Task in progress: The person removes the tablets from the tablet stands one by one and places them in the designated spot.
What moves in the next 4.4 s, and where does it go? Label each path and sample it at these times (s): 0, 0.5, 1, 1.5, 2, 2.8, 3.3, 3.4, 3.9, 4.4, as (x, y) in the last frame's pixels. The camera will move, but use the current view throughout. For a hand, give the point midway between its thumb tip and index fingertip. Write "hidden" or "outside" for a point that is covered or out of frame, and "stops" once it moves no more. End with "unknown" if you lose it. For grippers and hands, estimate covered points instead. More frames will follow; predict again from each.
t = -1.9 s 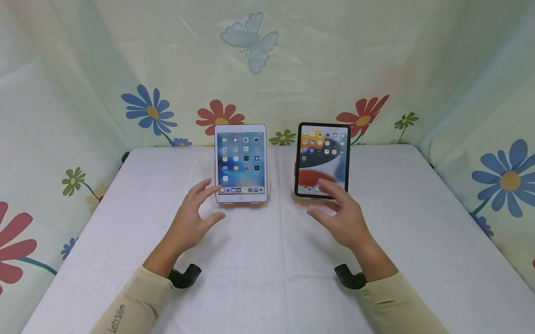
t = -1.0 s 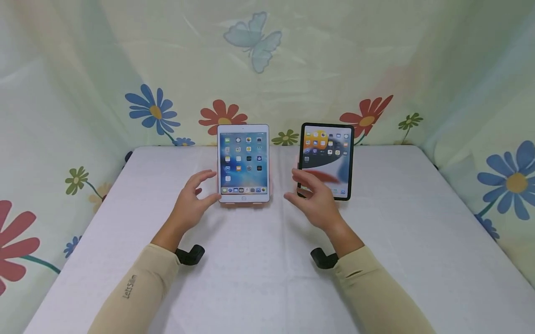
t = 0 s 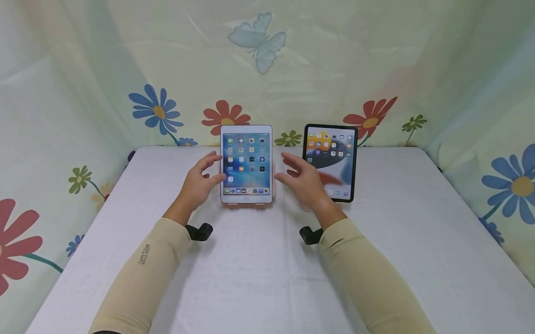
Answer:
left hand: (236, 164) (238, 159) (238, 155) (239, 152) (243, 150) (244, 151) (244, 150) (244, 149) (244, 145) (241, 145)
right hand: (289, 164) (286, 159) (283, 153) (279, 152) (279, 150) (278, 146) (278, 146) (278, 146) (280, 140) (279, 140)

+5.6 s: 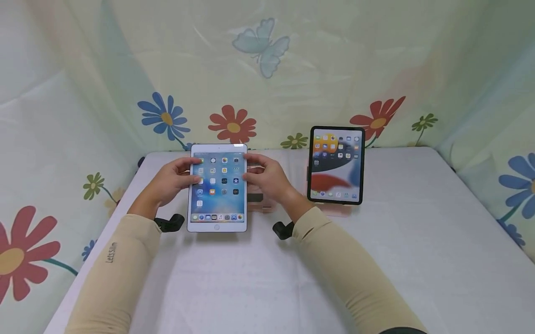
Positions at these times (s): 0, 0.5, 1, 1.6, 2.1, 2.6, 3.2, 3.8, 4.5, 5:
white tablet: (218, 187) (206, 198) (199, 202) (194, 207) (190, 211) (189, 215) (189, 218) stops
left hand: (213, 169) (201, 181) (196, 185) (191, 188) (189, 193) (188, 197) (188, 200) stops
right hand: (255, 165) (243, 175) (236, 180) (230, 186) (227, 191) (226, 196) (225, 198) (226, 199) (225, 201) (224, 202)

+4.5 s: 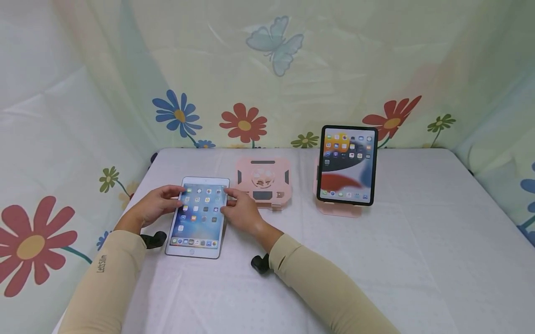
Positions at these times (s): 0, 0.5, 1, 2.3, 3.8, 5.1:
left hand: (196, 197) (196, 198) (195, 198) (195, 199) (210, 177) (289, 152)
right hand: (234, 199) (233, 200) (234, 200) (233, 203) (243, 185) (365, 159)

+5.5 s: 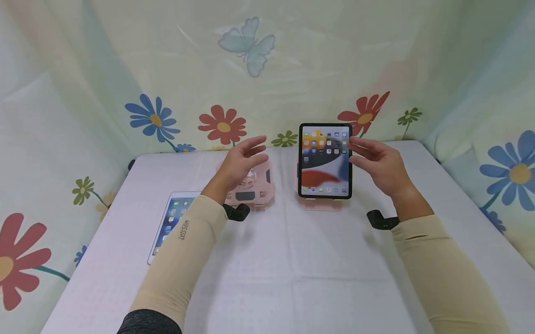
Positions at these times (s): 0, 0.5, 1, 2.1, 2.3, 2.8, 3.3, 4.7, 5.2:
black tablet: (325, 161) (325, 161) (325, 161) (326, 160) (326, 160) (325, 160) (326, 159) (334, 165) (348, 175)
left hand: (279, 147) (294, 145) (311, 140) (318, 143) (317, 142) (317, 141) (315, 141) (325, 142) (336, 152)
right hand: (362, 147) (375, 142) (372, 143) (357, 143) (357, 143) (357, 143) (358, 140) (369, 141) (381, 148)

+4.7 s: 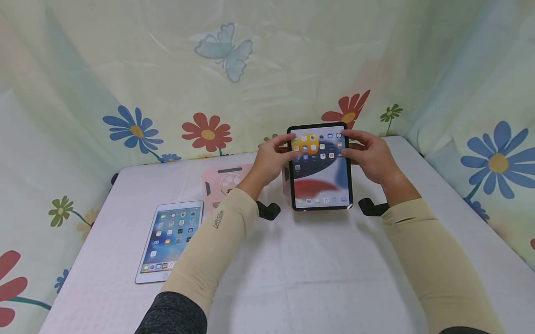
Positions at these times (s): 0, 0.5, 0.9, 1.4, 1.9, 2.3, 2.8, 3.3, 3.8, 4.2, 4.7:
black tablet: (320, 166) (335, 176) (344, 186) (354, 198) (362, 205) (369, 212) (376, 219) (381, 223) (385, 226) stops
left hand: (310, 144) (321, 153) (331, 163) (343, 173) (350, 180) (356, 186) (363, 192) (368, 197) (371, 200) (371, 203) (373, 206)
right hand: (353, 140) (365, 147) (376, 158) (387, 169) (394, 178) (400, 185) (406, 191) (410, 195) (414, 198) (416, 196) (420, 196)

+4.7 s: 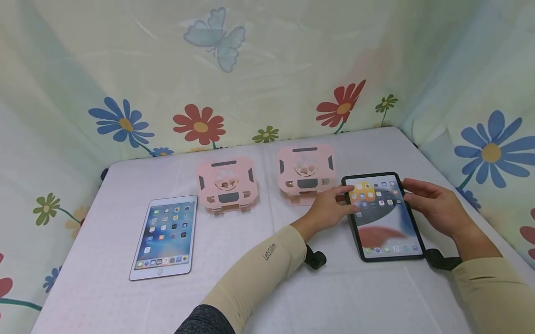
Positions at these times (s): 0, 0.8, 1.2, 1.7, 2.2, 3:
right hand: (415, 187) (411, 185) (408, 185) (406, 187) (402, 189) (398, 187)

